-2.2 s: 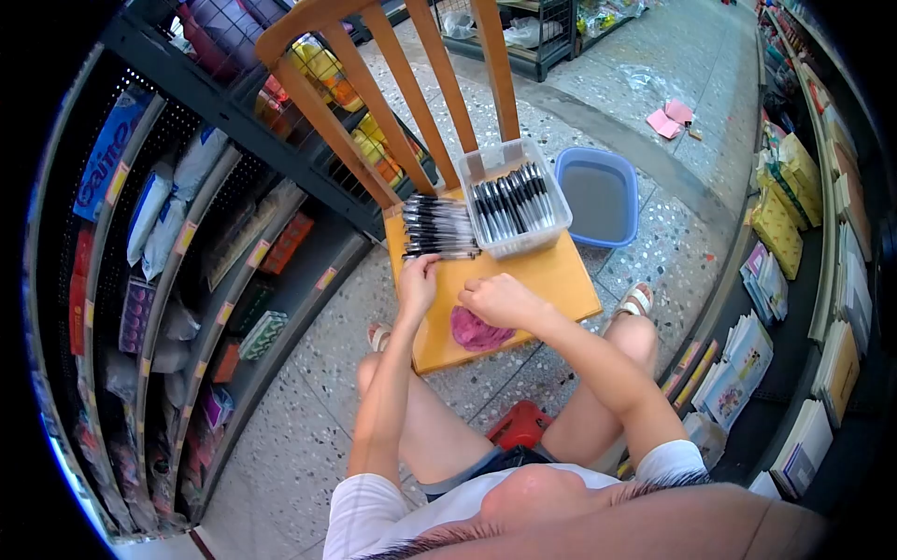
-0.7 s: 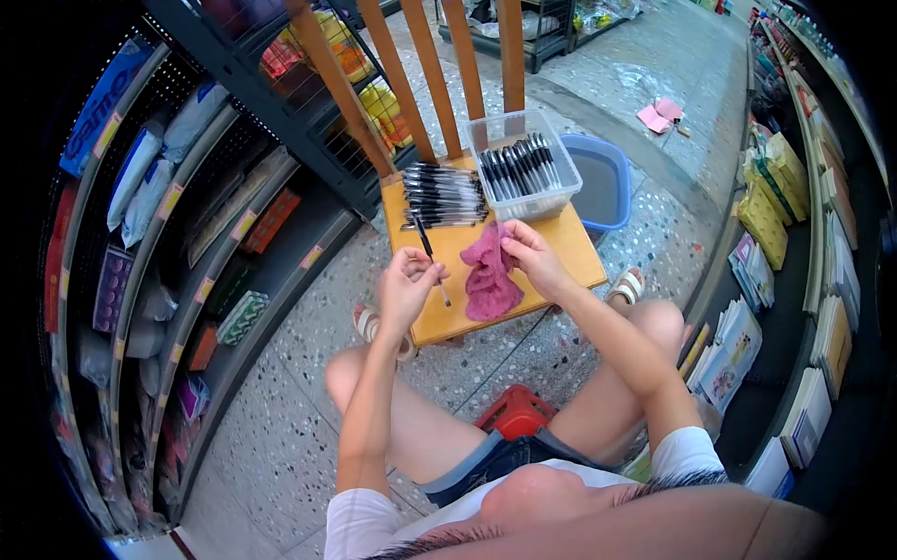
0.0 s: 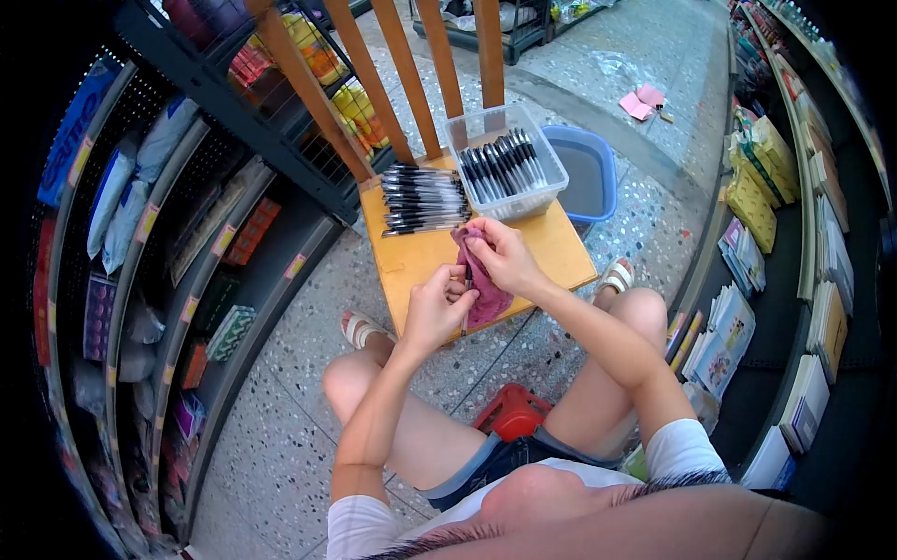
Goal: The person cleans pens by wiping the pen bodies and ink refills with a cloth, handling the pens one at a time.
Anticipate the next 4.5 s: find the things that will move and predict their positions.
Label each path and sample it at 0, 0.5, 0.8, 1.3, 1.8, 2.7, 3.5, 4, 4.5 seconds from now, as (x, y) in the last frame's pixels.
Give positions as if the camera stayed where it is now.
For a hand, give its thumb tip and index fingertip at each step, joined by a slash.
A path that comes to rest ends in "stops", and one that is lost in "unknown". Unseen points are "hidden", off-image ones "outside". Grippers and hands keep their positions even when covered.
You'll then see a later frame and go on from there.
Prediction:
clear pen with black grip: (464, 279) (467, 269) (469, 263) (466, 275) (466, 280) (471, 271) (473, 263) (473, 265) (479, 252)
left hand: (474, 291)/(464, 273) (467, 283)/(461, 264) (469, 289)/(465, 270) (466, 291)/(464, 272) (465, 291)/(471, 275) (467, 283)/(469, 262) (476, 289)/(475, 282) stops
right hand: (471, 240)/(467, 229) (471, 249)/(471, 232) (484, 234)/(478, 233) (480, 245)/(469, 240) (478, 241)/(464, 240) (494, 223)/(478, 223) (499, 217)/(489, 216) (487, 226)/(476, 224) (486, 228)/(474, 225)

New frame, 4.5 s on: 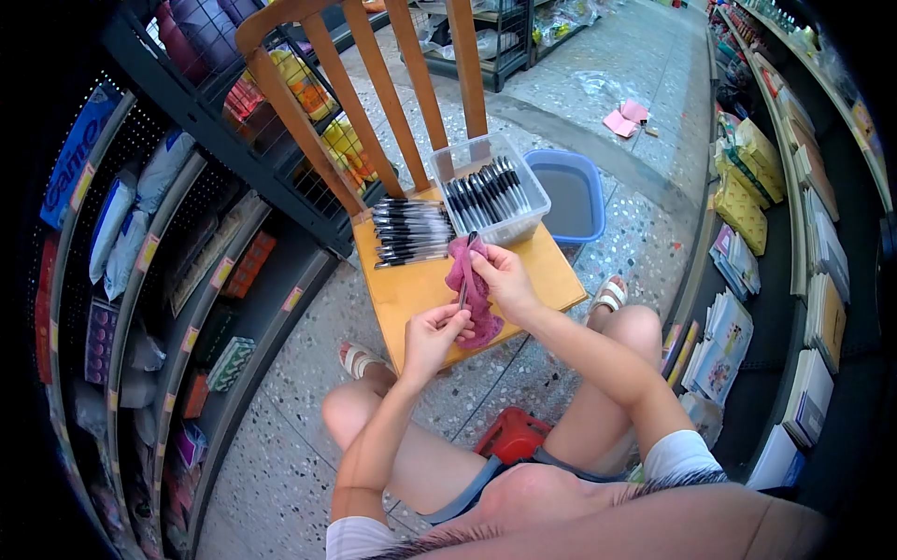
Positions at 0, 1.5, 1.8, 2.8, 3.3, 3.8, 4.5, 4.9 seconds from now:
pink cloth: (474, 294) (454, 323) (464, 322) (452, 326) (448, 326) (448, 329) (460, 323) (461, 322)
clear pen with black grip: (465, 280) (432, 305) (450, 319) (414, 308) (426, 308) (403, 301) (409, 291) (409, 290)
left hand: (465, 313)/(469, 309) (407, 271)/(413, 274) (429, 284)/(429, 287) (384, 275)/(389, 273) (402, 277)/(402, 278) (365, 272)/(373, 270) (373, 271)/(377, 263) (377, 272)/(381, 265)
right hand: (471, 256)/(459, 254) (438, 313)/(438, 325) (445, 302)/(436, 310) (440, 331)/(436, 339) (437, 320)/(432, 331) (437, 332)/(436, 343) (446, 316)/(455, 329) (449, 313)/(458, 324)

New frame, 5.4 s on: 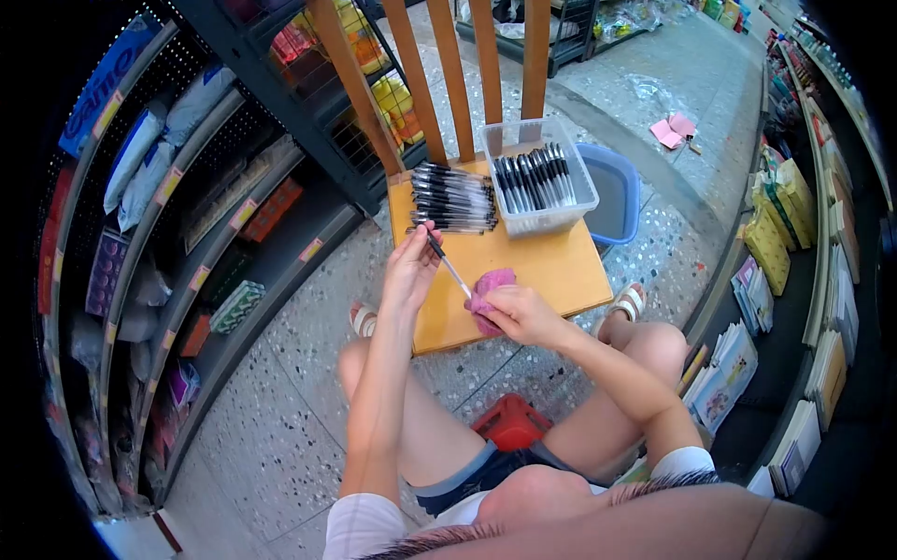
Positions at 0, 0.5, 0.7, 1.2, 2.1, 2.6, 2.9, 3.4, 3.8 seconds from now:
clear pen with black grip: (447, 262) (446, 257) (462, 256) (499, 202) (559, 167) (563, 173) (562, 174) hidden hidden
left hand: (418, 229)/(429, 224) (411, 220)/(418, 211) (426, 220)/(434, 213) (464, 165)/(473, 159) (545, 139)/(540, 139) (547, 144)/(542, 147) (547, 146)/(541, 149) (449, 159)/(449, 156) (452, 235)/(456, 222)
right hand: (484, 311)/(485, 309) (510, 291)/(510, 284) (507, 294)/(505, 266) (535, 242)/(530, 227) (576, 207)/(577, 195) (576, 211)/(577, 196) (577, 213)/(577, 196) (553, 225)/(553, 213) (488, 289)/(493, 279)

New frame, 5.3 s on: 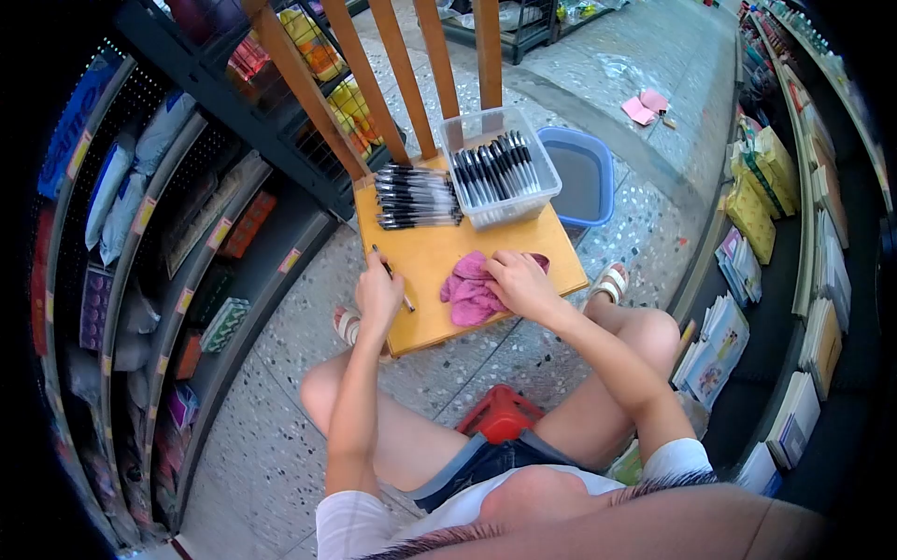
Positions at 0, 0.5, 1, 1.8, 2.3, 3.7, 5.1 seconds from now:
pink cloth: (476, 288) (478, 290) (483, 291) (492, 262) (483, 280) (480, 269) (480, 268)
clear pen with black grip: (394, 279) (396, 285) (426, 280) (461, 279) (465, 286) (461, 278) (473, 268)
left hand: (393, 271)/(381, 260) (396, 284)/(389, 264) (427, 282)/(422, 256) (463, 285)/(460, 255) (469, 291)/(468, 267) (459, 301)/(455, 280) (472, 301)/(478, 284)
right hand: (492, 283)/(492, 271) (490, 281)/(492, 271) (475, 246)/(475, 252) (508, 230)/(501, 211) (479, 249)/(468, 243) (484, 239)/(470, 229) (489, 230)/(476, 227)

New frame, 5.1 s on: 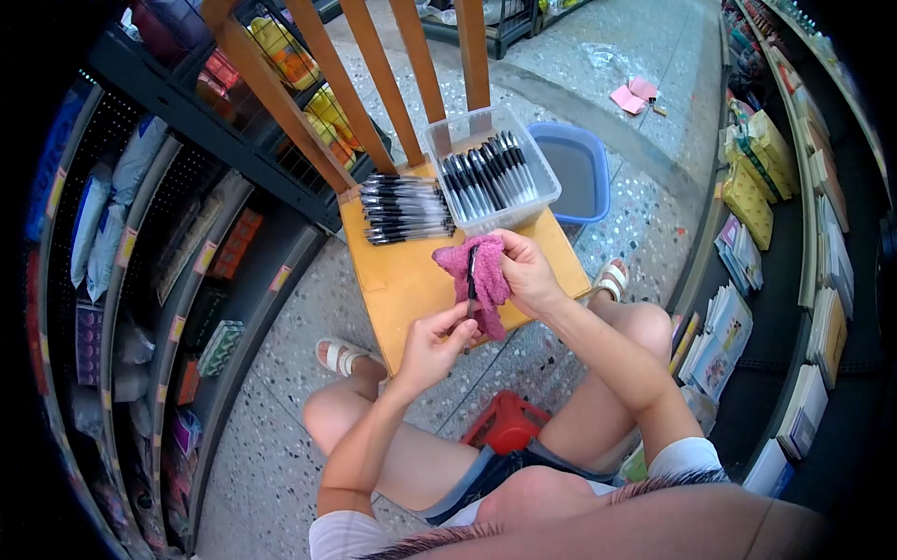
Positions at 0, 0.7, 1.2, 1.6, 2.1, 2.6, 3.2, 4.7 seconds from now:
pink cloth: (478, 281) (475, 279) (468, 288) (462, 298) (459, 308) (465, 290) (457, 303) (449, 320)
clear pen with black grip: (471, 287) (462, 281) (465, 292) (456, 292) (449, 286) (454, 281) (447, 282) (442, 308)
left hand: (472, 323)/(477, 303) (466, 306)/(477, 294) (466, 312)/(480, 311) (459, 316)/(471, 323) (453, 310)/(462, 310) (463, 307)/(463, 300) (452, 308)/(454, 305) (426, 276)/(433, 272)
right hand: (486, 246)/(472, 244) (472, 247)/(459, 252) (467, 258)/(453, 262) (458, 278)/(443, 288) (452, 290)/(440, 299) (459, 258)/(444, 267) (451, 282)/(439, 289) (443, 295)/(430, 309)

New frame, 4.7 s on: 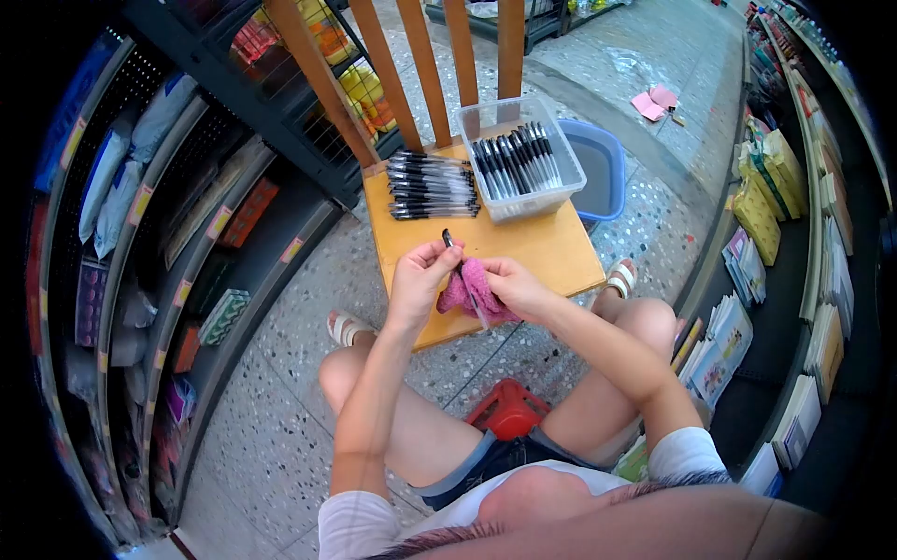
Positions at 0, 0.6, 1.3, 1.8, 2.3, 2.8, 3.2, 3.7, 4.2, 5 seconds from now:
clear pen with black grip: (467, 281) (441, 259) (436, 252) (438, 258) (443, 255) stops
left hand: (454, 249)/(461, 246) (420, 232)/(434, 228) (414, 222)/(425, 217) (417, 225)/(416, 234) (412, 223)/(419, 219) (422, 223)/(434, 214) (418, 219)/(430, 211) (420, 219)/(432, 211) (417, 221)/(430, 212) (414, 223)/(427, 211)
right hand: (469, 269)/(455, 282) (458, 274)/(449, 295) (473, 289)/(467, 308) (482, 297)/(479, 301) (485, 295)/(485, 304) (490, 282)/(479, 294) (487, 291)/(480, 298) (490, 297)/(484, 299) (495, 305)/(498, 304) (492, 302)/(479, 310)

